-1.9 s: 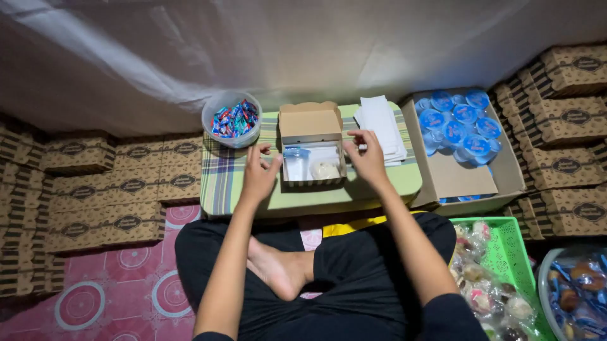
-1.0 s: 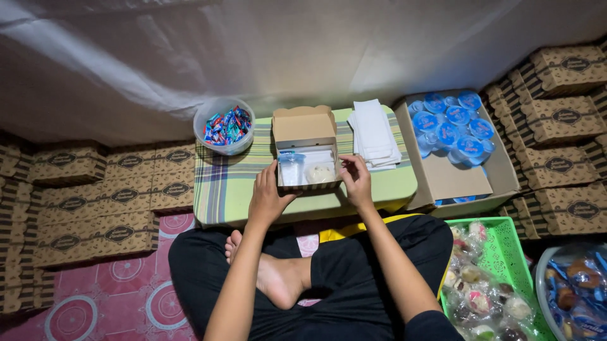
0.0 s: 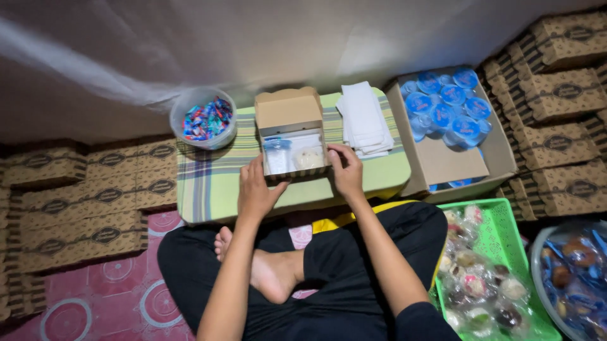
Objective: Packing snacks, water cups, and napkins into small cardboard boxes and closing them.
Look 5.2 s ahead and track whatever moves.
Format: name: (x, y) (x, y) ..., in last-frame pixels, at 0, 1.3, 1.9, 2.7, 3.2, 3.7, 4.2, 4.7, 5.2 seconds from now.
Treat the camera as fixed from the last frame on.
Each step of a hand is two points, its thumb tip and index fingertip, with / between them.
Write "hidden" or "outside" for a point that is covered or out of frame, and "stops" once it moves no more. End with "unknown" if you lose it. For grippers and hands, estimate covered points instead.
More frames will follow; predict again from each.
patterned cardboard snack box: (294, 152) (341, 150) (250, 182) stops
blue Susu Vanila bun packet: hidden (566, 232) (307, 182) (294, 169) (301, 166) (303, 162) (311, 163) (307, 165) (302, 171)
left hand: (287, 184)/(262, 156) (294, 184)/(271, 157) (300, 187)/(289, 166) (269, 170)/(274, 170) (281, 169)/(288, 171) (282, 170)/(284, 166) (287, 174)/(288, 171) (282, 169)/(286, 169) (279, 167)/(282, 166)
right hand: (330, 150)/(327, 145) (571, 229)/(593, 230) (310, 176)/(323, 149) (318, 169)/(319, 161) (321, 158)/(323, 155) (322, 174)/(328, 164) (329, 170)/(334, 163) (329, 161)/(330, 159) (325, 162)/(326, 161)

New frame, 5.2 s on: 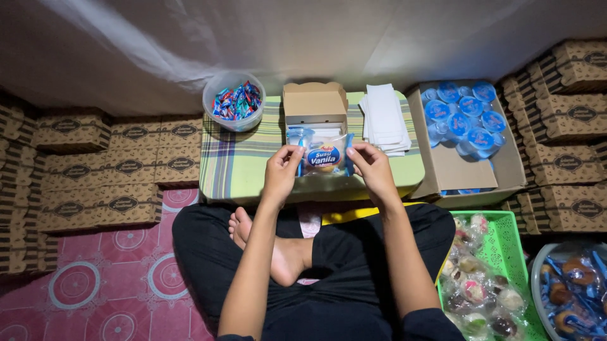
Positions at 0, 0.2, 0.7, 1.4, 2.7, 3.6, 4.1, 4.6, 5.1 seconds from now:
patterned cardboard snack box: (316, 128) (316, 128) (316, 128) (316, 128) (316, 128) (316, 128) (316, 128) (318, 143) (320, 139)
blue Susu Vanila bun packet: (323, 156) (324, 156) (326, 152) (328, 126) (324, 131) (325, 134) stops
left hand: (301, 150)/(304, 150) (300, 150)/(300, 144) (297, 144)/(301, 146) (307, 119)/(306, 117) (315, 139)/(318, 119) (318, 145)/(318, 131) (315, 142)/(317, 133) (291, 122)/(287, 113) (290, 113)/(280, 101)
right hand: (347, 150)/(348, 149) (348, 148)/(347, 147) (352, 140)/(352, 140) (348, 122)/(351, 116) (338, 138)/(331, 116) (337, 146)/(333, 132) (336, 144)/(333, 132) (348, 120)/(348, 115) (349, 109)/(358, 96)

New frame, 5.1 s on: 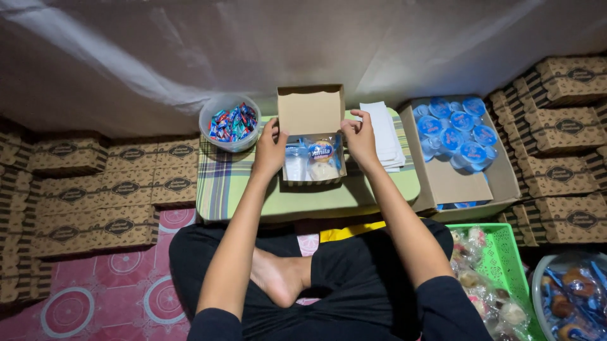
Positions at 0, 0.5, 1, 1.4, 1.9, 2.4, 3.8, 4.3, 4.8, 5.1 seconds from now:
left hand: (286, 130)/(276, 119) (282, 145)/(279, 127) (284, 176)/(281, 156) (285, 184)/(281, 159) (288, 184)/(286, 162) (289, 183)/(287, 162) (289, 185)/(286, 164) (289, 188)/(287, 170) (315, 181)/(311, 159) (300, 179)/(295, 160)
right hand: (343, 125)/(352, 113) (349, 139)/(352, 125) (348, 170)/(348, 152) (345, 177)/(347, 157) (344, 178)/(343, 161) (347, 177)/(345, 163) (348, 177)/(344, 165) (344, 183)/(343, 168) (322, 180)/(321, 159) (336, 178)/(333, 162)

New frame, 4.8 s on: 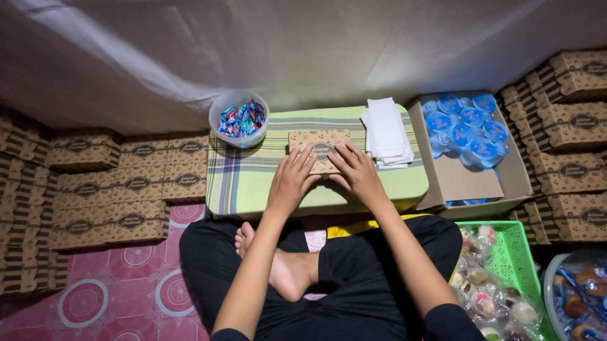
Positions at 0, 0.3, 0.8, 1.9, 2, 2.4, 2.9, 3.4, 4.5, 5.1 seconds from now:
patterned cardboard snack box: (320, 152) (319, 152) (321, 152) (185, 178) (156, 179) (148, 174) (136, 158) (135, 152) (133, 144) (133, 144)
left hand: (321, 177)/(316, 154) (306, 174)/(301, 155) (300, 170)/(289, 154) (174, 201)/(170, 203) (136, 192)/(137, 210) (129, 176)/(131, 196) (166, 176)/(150, 169) (165, 164)/(151, 160) (164, 164)/(152, 156) (308, 169)/(300, 154)
right hand: (328, 175)/(327, 154) (342, 172)/(339, 156) (344, 157)/(354, 145) (314, 164)/(319, 151) (312, 162)/(319, 150) (309, 170)/(315, 164) (310, 167)/(315, 162) (311, 165)/(315, 161) stops

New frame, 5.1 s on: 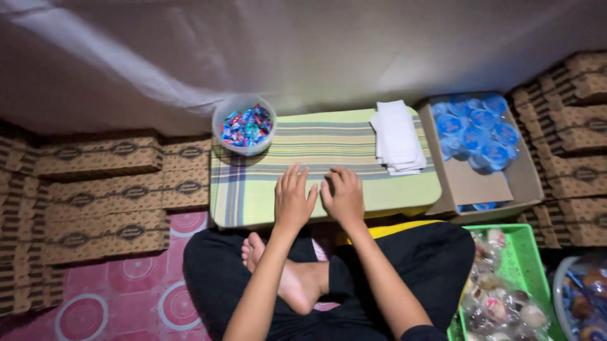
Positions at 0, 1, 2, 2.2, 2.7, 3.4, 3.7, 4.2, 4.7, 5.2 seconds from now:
patterned cardboard snack box: (588, 128) (588, 128) (588, 128) (588, 128) (588, 128) (604, 133) outside (452, 143) (344, 168) (333, 156)
left hand: (316, 185)/(307, 169) (317, 187)/(307, 166) (320, 185)/(308, 166) (320, 186)/(308, 167) (320, 187)/(308, 167) (319, 188)/(308, 164) (319, 186)/(307, 164) (308, 187)/(297, 167) (289, 186)/(284, 166) (290, 185)/(287, 166)
right hand: (324, 182)/(326, 177) (332, 190)/(341, 167) (437, 206)/(433, 201) (510, 172)/(504, 174) (585, 153)/(570, 161) (591, 155)/(584, 160) (601, 158)/(593, 160) (447, 184)/(446, 187) (329, 201)/(331, 200) (324, 201)/(332, 194)

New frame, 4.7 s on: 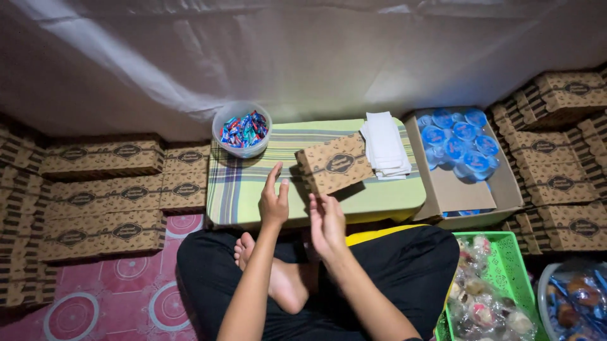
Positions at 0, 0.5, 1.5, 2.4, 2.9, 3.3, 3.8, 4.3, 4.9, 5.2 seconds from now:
patterned cardboard snack box: (336, 165) (325, 154) (322, 164) (322, 172) (319, 166) (316, 167) (314, 172) (315, 170) stops
left hand: (285, 181)/(280, 163) (285, 180)/(283, 163) (290, 185)/(285, 168) (292, 171)/(283, 148) (297, 173)/(287, 146) (289, 185)/(290, 157) (297, 183)/(281, 161) (297, 185)/(283, 163) stops
right hand: (321, 195)/(323, 195) (317, 195)/(325, 190) (351, 182)/(355, 173) (353, 164)/(361, 148) (349, 139)/(347, 139) (339, 142)/(349, 125) (307, 157)/(310, 152) (369, 142)/(369, 139) (379, 150)/(382, 150) (394, 144)/(393, 144)

